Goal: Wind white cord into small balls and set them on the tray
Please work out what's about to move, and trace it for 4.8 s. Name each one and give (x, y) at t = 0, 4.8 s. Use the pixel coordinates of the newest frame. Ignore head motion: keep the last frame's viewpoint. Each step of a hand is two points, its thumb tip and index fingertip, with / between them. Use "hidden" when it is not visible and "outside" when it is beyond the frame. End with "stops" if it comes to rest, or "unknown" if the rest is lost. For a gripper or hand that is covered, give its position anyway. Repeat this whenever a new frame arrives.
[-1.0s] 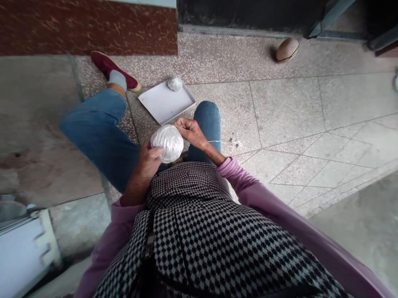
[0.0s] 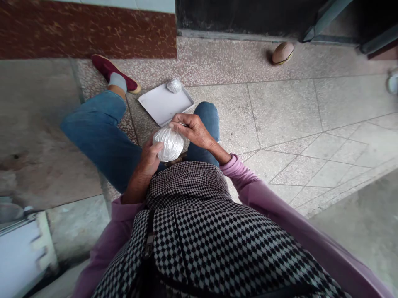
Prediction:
right hand: (157, 120)/(172, 131) (148, 137)/(146, 146)

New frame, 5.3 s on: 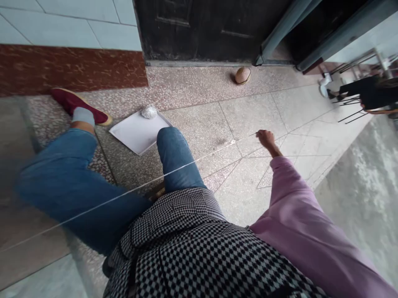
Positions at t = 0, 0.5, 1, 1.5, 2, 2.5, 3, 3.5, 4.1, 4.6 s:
large ball of white cord: hidden hidden (76, 189) (47, 195) (124, 181) (127, 180) (132, 180) (138, 182) (128, 182) (131, 181)
right hand: (248, 135)/(252, 134) (209, 127)/(203, 127) (148, 168)/(144, 176) (213, 137)/(207, 140) (142, 177)/(133, 178) (139, 187)/(132, 177) (129, 194)/(128, 175) (142, 192)/(136, 179) (147, 174)/(148, 178) (142, 177)/(147, 182)

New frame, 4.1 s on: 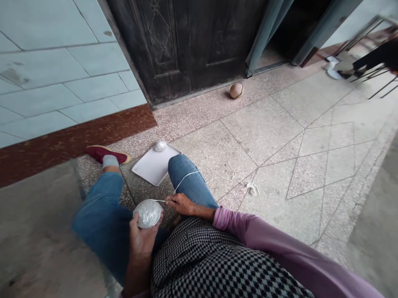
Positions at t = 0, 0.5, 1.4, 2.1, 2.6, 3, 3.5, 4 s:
large ball of white cord: (148, 214) (150, 212) (145, 213) (148, 208) (165, 207) (171, 208) (157, 207) (151, 206)
left hand: (141, 207)/(146, 205) (142, 209)/(149, 202) (137, 207)/(143, 206) (139, 205)/(140, 205) (164, 204)/(163, 199) (170, 210)/(168, 200) (151, 208)/(153, 201) (152, 203)/(148, 202)
right hand: (164, 203)/(165, 207) (160, 206)/(164, 211) (162, 207)/(165, 212) (162, 222)/(167, 229) (159, 192)/(166, 196) (152, 195)/(165, 196) (162, 196)/(171, 200) (162, 227)/(169, 230)

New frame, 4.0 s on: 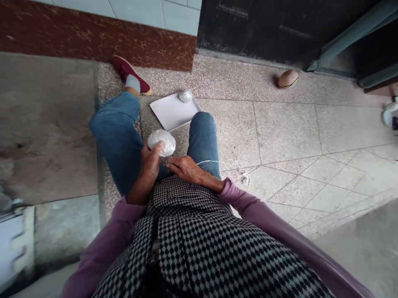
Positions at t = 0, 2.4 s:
right hand: (164, 166)/(170, 171) (154, 159)/(174, 162)

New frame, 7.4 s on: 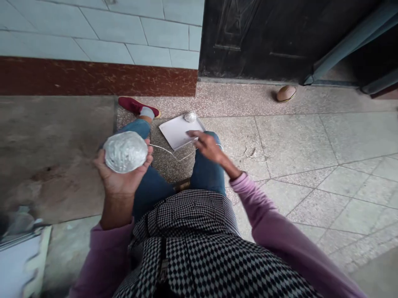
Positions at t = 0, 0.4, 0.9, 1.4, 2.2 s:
large ball of white cord: (126, 152) (154, 161) (176, 170) (162, 162) (177, 172)
left hand: (105, 136)/(135, 137) (143, 153)/(153, 151) (172, 167)/(170, 160) (162, 158)/(156, 157) (180, 169)/(176, 161)
right hand: (191, 140)/(187, 137) (170, 155)/(171, 161) (180, 144)/(181, 152) (162, 166)/(170, 174) (174, 173)/(184, 175)

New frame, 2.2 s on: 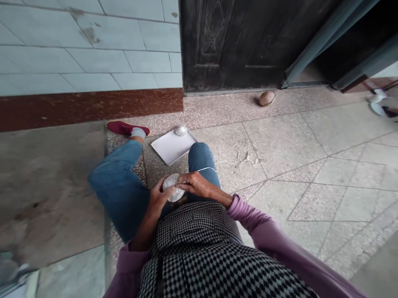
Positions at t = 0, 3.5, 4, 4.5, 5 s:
large ball of white cord: (173, 187) hidden (138, 164) (158, 176) (176, 186)
right hand: (170, 189)/(180, 189) (263, 140)/(267, 137) (172, 160)/(166, 161) (162, 186)/(163, 190) (164, 167)/(172, 174)

